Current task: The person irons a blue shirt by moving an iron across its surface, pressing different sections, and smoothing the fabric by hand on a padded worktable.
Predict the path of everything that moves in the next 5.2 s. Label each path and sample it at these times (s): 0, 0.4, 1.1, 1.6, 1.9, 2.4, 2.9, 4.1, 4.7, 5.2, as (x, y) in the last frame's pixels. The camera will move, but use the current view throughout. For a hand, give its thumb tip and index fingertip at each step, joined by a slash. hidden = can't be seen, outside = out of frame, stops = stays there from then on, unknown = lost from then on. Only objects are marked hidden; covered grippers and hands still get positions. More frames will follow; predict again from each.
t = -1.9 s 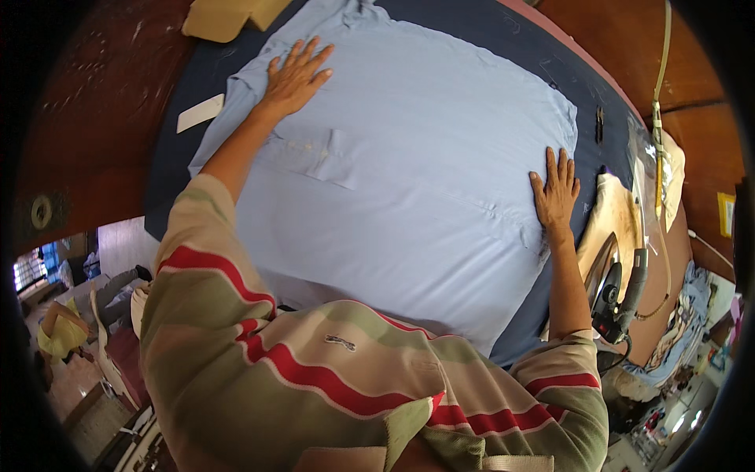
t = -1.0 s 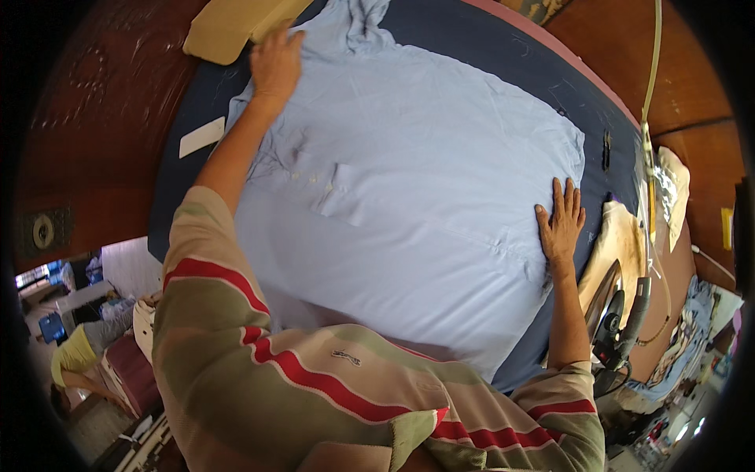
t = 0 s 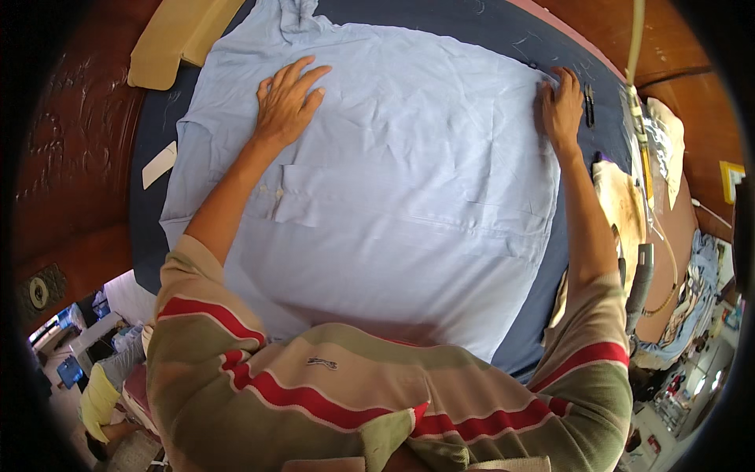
light blue buttoned shirt: (372, 198) (366, 197) (390, 152) (296, 251) (361, 171) (352, 205) (327, 274) (335, 242) (305, 257) (307, 255)
steam iron: (631, 281) (631, 281) (631, 281) (631, 281) (631, 281) (631, 281) (631, 281) (305, 144) (216, 126) (211, 122)
left hand: (317, 91)/(325, 65) (337, 14)/(338, 12) (269, 86)/(247, 63) (196, 203)/(174, 188) (193, 241)/(186, 236) (186, 294)/(191, 296) (191, 291)/(176, 285) (203, 116)/(197, 110) (182, 157)/(179, 152) (180, 158)/(178, 157)
right hand: (551, 83)/(556, 72) (385, 155)/(372, 118) (545, 126)/(556, 101) (546, 220)/(577, 194) (530, 278)/(545, 274) (509, 346)/(516, 332) (583, 323)/(603, 316) (258, 131)/(298, 94) (170, 122)/(197, 89) (158, 119)/(180, 84)

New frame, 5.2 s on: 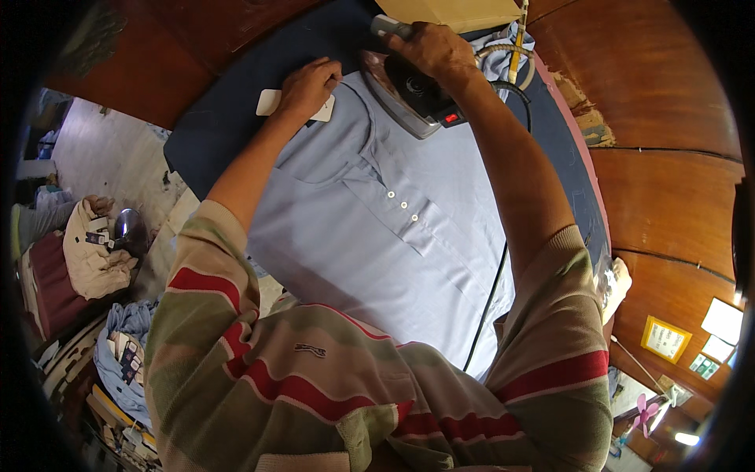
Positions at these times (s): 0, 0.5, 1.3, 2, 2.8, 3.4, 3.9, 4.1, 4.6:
light blue buttoned shirt: (419, 248) (410, 239) (407, 240) (410, 240) (422, 245) (429, 229) (428, 228) (428, 228) (426, 233)
steam iron: (410, 91) (406, 111) (378, 107) (424, 131) (457, 198) (513, 183) (516, 171) (521, 163) (498, 238)
white paper tag: (289, 104) (289, 104) (255, 119) (278, 109) stops
left hand: (334, 79)/(334, 76) (338, 81)/(338, 73) (246, 134)/(242, 116) (266, 157)/(257, 154) (361, 161)/(362, 145) (400, 92)/(405, 65) (378, 57)/(371, 52) (370, 58)/(367, 54) (497, 119)/(507, 113)
right hand: (387, 41)/(413, 37) (392, 75)/(417, 65) (347, 76)/(372, 55) (414, 102)/(432, 84) (456, 200)/(460, 169) (528, 151)/(541, 157) (525, 141)/(535, 143) (531, 128)/(541, 130) (508, 228)/(522, 223)

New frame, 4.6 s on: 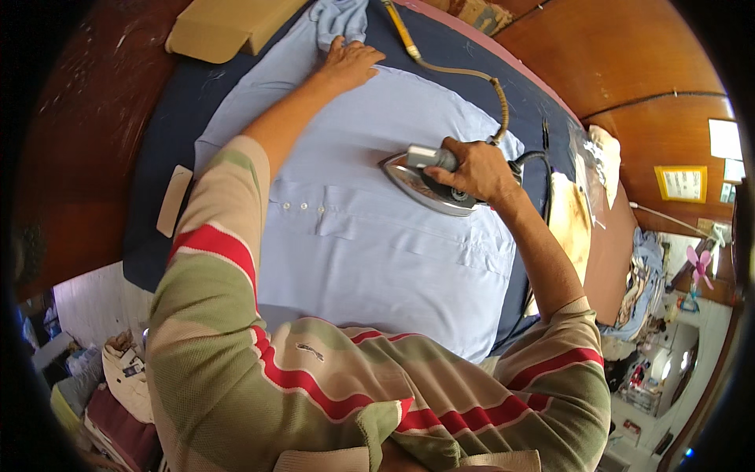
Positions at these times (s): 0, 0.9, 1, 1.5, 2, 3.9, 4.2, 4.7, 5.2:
light blue buttoned shirt: (366, 215) (367, 221) (370, 222) (375, 221) (375, 221) (389, 218) (385, 217) (380, 218) (372, 217)
steam iron: (431, 183) (424, 109) (424, 101) (481, 209) (491, 222) (526, 167) (505, 147) (486, 128) (467, 129)
left hand: (373, 70)/(380, 58) (362, 62)/(354, 55) (360, 56)/(356, 52) (365, 55)/(370, 52) (344, 148)/(344, 116) (470, 106)/(464, 98) (467, 101)/(458, 96) (430, 83)/(424, 80) (372, 71)/(367, 68)
right hand: (427, 170)/(447, 154) (408, 76)/(421, 62) (402, 60)/(422, 50) (487, 193)/(501, 181) (497, 226)/(509, 203) (532, 140)/(540, 135) (506, 118)/(514, 117) (482, 91)/(492, 91) (461, 101)/(471, 92)

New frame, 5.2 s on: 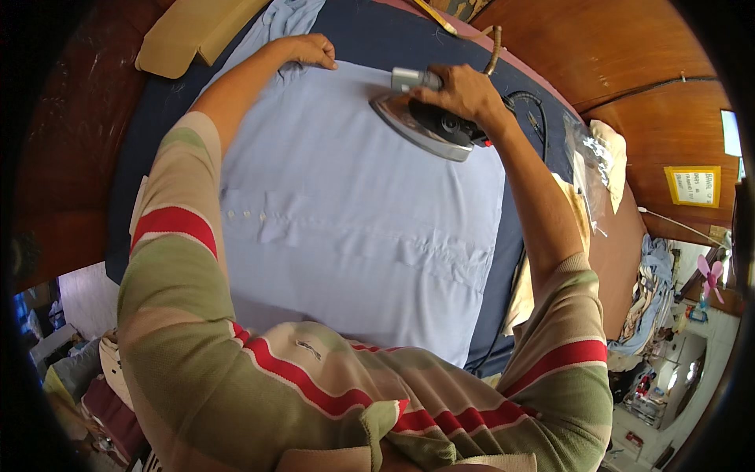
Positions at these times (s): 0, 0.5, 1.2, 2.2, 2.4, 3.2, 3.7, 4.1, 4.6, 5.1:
steam iron: (427, 122) (387, 101) (422, 105) (442, 115) (436, 133) (444, 110) (360, 88) (316, 101) (348, 175) (395, 129)
left hand: (331, 69)/(327, 65) (330, 60)/(317, 57) (354, 63)/(354, 54) (372, 72)/(370, 61) (377, 65)/(373, 63) (318, 61)/(310, 55) (300, 47)/(300, 37) (231, 88)/(238, 70) (232, 85)/(240, 67) (233, 80)/(242, 63)
right hand: (414, 89)/(433, 79) (365, 62)/(389, 53) (409, 64)/(426, 56) (430, 77)/(449, 62) (425, 99)/(446, 82) (433, 68)/(453, 63) (330, 52)/(360, 36) (286, 69)/(314, 57) (334, 171)/(356, 141) (377, 103)/(396, 81)

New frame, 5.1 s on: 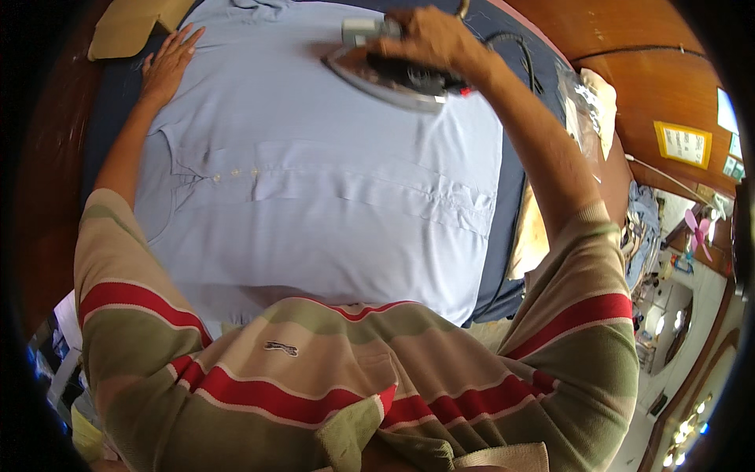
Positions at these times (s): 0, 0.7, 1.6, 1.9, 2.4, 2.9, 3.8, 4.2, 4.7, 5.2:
steam iron: (389, 73) (479, 145) (515, 105) (510, 103) (494, 141) (504, 146) (523, 111) (507, 90) (499, 157) (542, 200)
left hand: (192, 49)/(200, 30) (188, 52)/(194, 32) (185, 55)/(192, 36) (182, 57)/(190, 38) (458, 69)/(469, 65) (485, 73)/(474, 71) (391, 24)/(387, 16) (382, 16)/(378, 14) (456, 247)/(486, 80) (529, 431)/(555, 456)
right hand: (369, 47)/(385, 23) (473, 113)/(494, 113) (518, 63)/(530, 70) (513, 71)/(523, 68) (482, 151)/(498, 137) (480, 152)/(495, 137) (522, 73)/(533, 76) (484, 46)/(497, 44) (472, 128)/(478, 103) (544, 155)/(557, 119)

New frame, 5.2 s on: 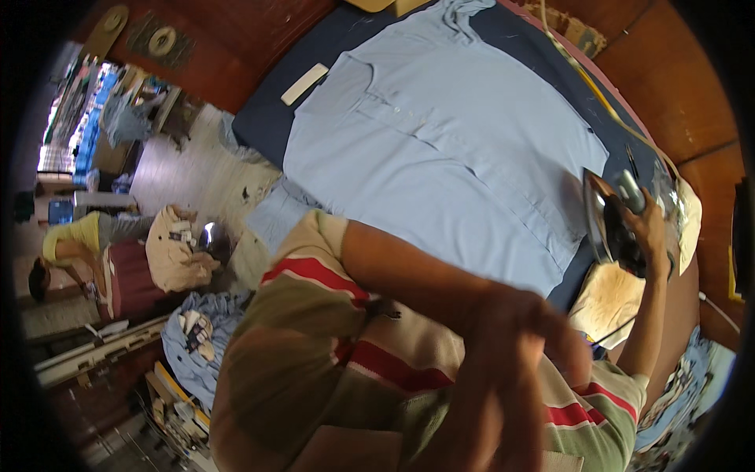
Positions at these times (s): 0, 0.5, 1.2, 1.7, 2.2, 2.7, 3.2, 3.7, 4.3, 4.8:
light blue buttoned shirt: (442, 153) (442, 153) (454, 166) (444, 181) (465, 163) (465, 157) (461, 149) (451, 156) stops
steam iron: (613, 222) (631, 254) (639, 243) (639, 243) (639, 243) (637, 253) (621, 239) (467, 118) stops
left hand: (559, 393)/(598, 402) (314, 124)/(301, 109) (359, 50)/(356, 42) (372, 27)/(369, 30) (401, 66)/(403, 47) (381, 97)/(382, 74) (371, 84)/(368, 79) (398, 77)/(389, 73) (379, 86)/(373, 84) (392, 68)/(382, 67)
right hand: (623, 207)/(640, 186) (644, 211)/(663, 203) (589, 174)/(602, 163) (607, 158)/(611, 164) (580, 190)/(602, 179) (653, 228)/(675, 232) (633, 223)/(649, 218) (473, 103)/(485, 93) (469, 111)/(487, 96) (465, 112)/(487, 100)

